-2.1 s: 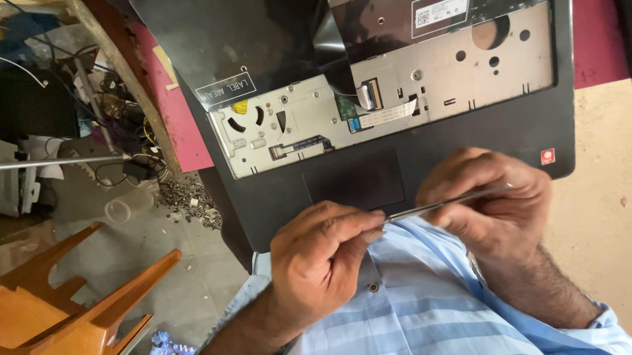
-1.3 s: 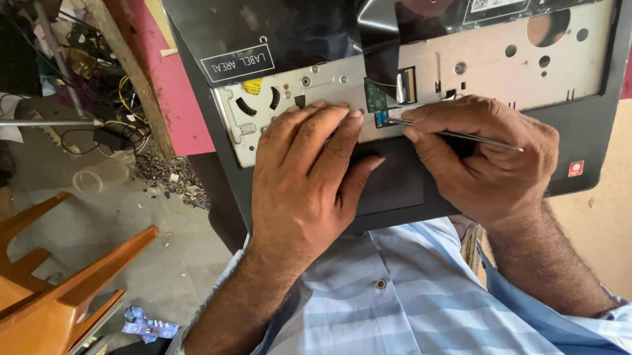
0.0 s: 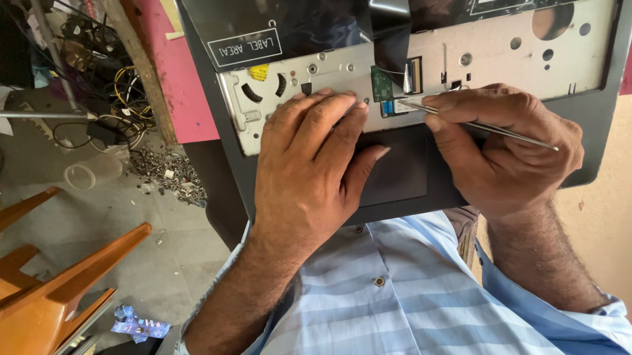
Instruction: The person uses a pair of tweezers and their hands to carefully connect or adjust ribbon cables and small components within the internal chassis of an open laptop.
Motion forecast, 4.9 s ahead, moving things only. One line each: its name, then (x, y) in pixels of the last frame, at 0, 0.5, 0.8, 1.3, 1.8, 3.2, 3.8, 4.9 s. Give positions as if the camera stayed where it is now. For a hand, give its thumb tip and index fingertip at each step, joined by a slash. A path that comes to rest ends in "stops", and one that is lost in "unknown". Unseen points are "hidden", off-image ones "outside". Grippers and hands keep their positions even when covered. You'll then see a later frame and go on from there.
metal tweezers: (479, 125) (454, 131) (452, 133) (448, 138) (537, 135) (434, 113) (434, 118) (422, 123)
white ribbon cable with blue tip: (417, 103) (413, 101) (413, 100) (418, 99) (416, 100) (397, 104) (396, 104) (391, 105)
left hand: (385, 152)/(362, 107) (386, 151)/(362, 109) (385, 152)/(361, 112) (385, 151)/(364, 122) (381, 152)/(367, 114) (379, 151)/(361, 118) (379, 152)/(362, 118) (375, 151)/(357, 120)
right hand: (431, 107)/(449, 107) (416, 107)/(430, 115) (415, 105)/(430, 115) (416, 109)/(423, 117) (473, 113)/(488, 116) (415, 110)/(415, 93) (413, 107)/(408, 90) (402, 113)/(396, 96)

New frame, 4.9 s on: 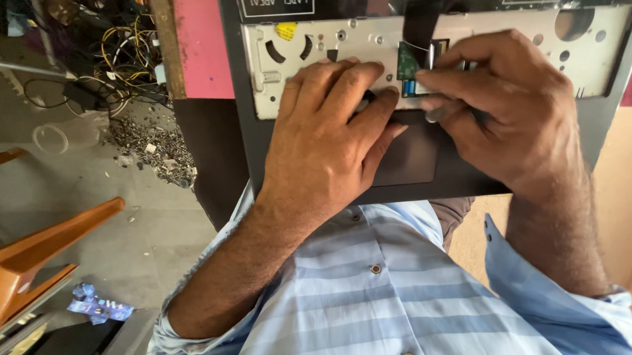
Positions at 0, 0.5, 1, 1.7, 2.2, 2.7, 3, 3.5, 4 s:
metal tweezers: (449, 108) (569, 117) (489, 133) (439, 148) (421, 142) (417, 142) (416, 143) (430, 152) (538, 137)
white ribbon cable with blue tip: (423, 88) (435, 88) (435, 88) (433, 85) (434, 82) (433, 84) (433, 83) (442, 86) (444, 92)
left hand: (400, 131)/(388, 97) (397, 134)/(385, 101) (390, 132)/(382, 94) (392, 132)/(379, 96) (393, 130)/(381, 96) (393, 128)/(383, 91) (396, 125)/(389, 87) (399, 129)/(397, 86) (397, 133)/(394, 94)
right hand: (429, 98)/(430, 78) (557, 123)/(540, 93) (472, 106)/(475, 101) (434, 137)/(454, 93) (387, 135)/(427, 84) (384, 141)/(419, 86) (384, 137)/(421, 88) (412, 131)/(443, 91) (536, 125)/(503, 101)

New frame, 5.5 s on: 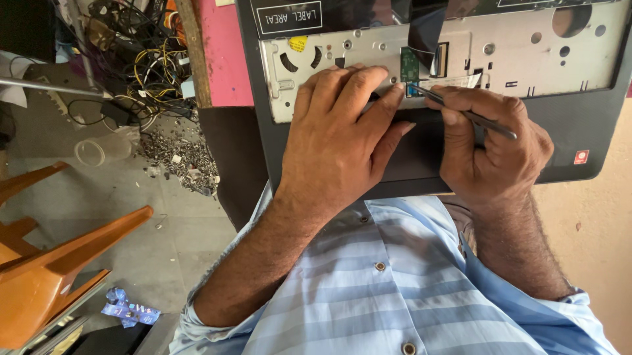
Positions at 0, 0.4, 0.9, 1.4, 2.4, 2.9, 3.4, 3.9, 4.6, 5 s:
white ribbon cable with blue tip: (444, 84) (443, 82) (426, 88) (427, 93) (437, 91) (437, 90) (425, 90) (434, 93) stops
right hand: (448, 97)/(459, 103) (450, 95)/(460, 98) (453, 95)/(458, 98) (457, 95)/(463, 95) (452, 104)/(462, 111) (453, 109)/(464, 112) (443, 100)/(455, 107) (492, 98)/(476, 95) (418, 122)/(464, 70) (427, 99)/(438, 86)

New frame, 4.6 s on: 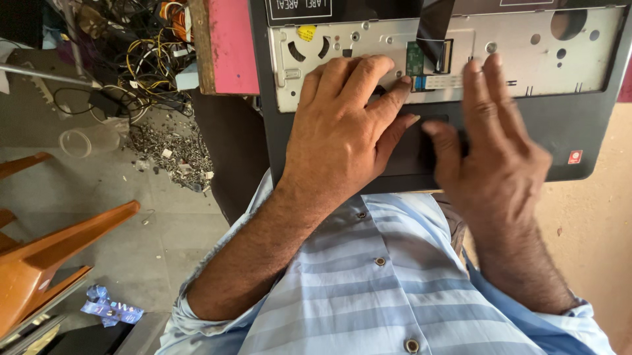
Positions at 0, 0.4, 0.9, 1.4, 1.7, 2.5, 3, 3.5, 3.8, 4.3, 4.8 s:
metal tweezers: hidden hidden hidden hidden hidden hidden (547, 218) (496, 223) (476, 168) (462, 138) (456, 132)
white ribbon cable with blue tip: (446, 82) (441, 82) (441, 80) (431, 82) (445, 78) (458, 83) stops
left hand: (414, 119)/(405, 83) (413, 120)/(404, 82) (415, 119)/(404, 82) (414, 119)/(405, 79) (415, 119)/(405, 82) (415, 126)/(415, 93) (463, 225)/(476, 202) (407, 198)/(439, 178) (327, 183)/(317, 171) (266, 197)/(233, 185) (265, 191)/(233, 176)
right hand: (426, 110)/(473, 59) (436, 87)/(448, 74) (441, 85)/(448, 77) (442, 83)/(442, 75) (448, 80)/(458, 72) (485, 104)/(509, 53) (540, 232)/(623, 187) (450, 217)/(473, 208) (457, 140)/(458, 143) (440, 111)/(449, 109) (433, 106)/(441, 112)

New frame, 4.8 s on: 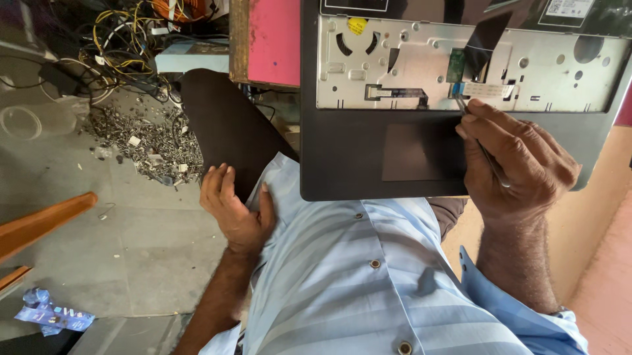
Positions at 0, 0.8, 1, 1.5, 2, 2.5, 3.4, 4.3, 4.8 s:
metal tweezers: (482, 143) (475, 150) (470, 153) (571, 163) (525, 130) (485, 102) (463, 112) (450, 112) (447, 109)
white ribbon cable with blue tip: (484, 91) (484, 91) (484, 91) (484, 91) (484, 91) (454, 93) (442, 96) (437, 98) (432, 95)
left hand: (261, 185)/(230, 168) (259, 182)/(229, 163) (260, 182)/(231, 164) (259, 182)/(232, 163) (258, 179)/(231, 159) (258, 175)/(228, 154) (253, 171)/(228, 149) stops
right hand: (460, 116)/(471, 122) (464, 120)/(469, 131) (462, 124)/(465, 135) (510, 138)/(514, 141) (467, 109)/(489, 84) (464, 100)/(475, 82) (458, 107)/(476, 87) (448, 111)/(462, 94) (449, 105)/(459, 91)

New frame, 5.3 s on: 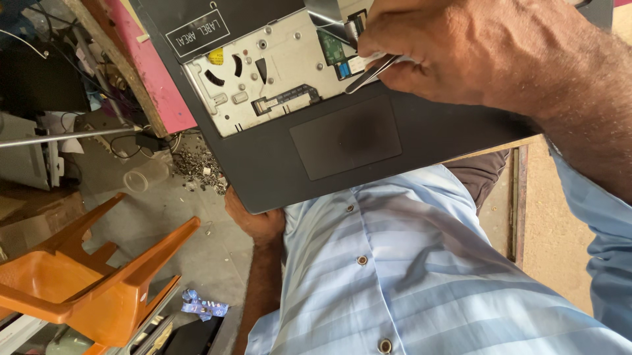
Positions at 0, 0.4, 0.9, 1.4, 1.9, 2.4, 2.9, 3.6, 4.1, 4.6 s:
metal tweezers: (379, 70) (375, 68) (375, 68) (376, 54) (372, 57) (381, 101) (406, 129) (400, 130) stops
white ribbon cable with blue tip: (359, 64) (358, 65) (358, 66) (383, 56) (381, 57) (364, 59) (385, 55) (394, 56) (394, 56) (375, 58)
right hand: (382, 60)/(384, 41) (378, 62)/(387, 43) (379, 65)/(380, 50) (376, 73)/(380, 49) (373, 74)/(377, 48) (379, 81)/(378, 51) (373, 117)/(392, 60) (371, 128)/(377, 70) (369, 125)/(376, 69) (358, 119)/(383, 52)

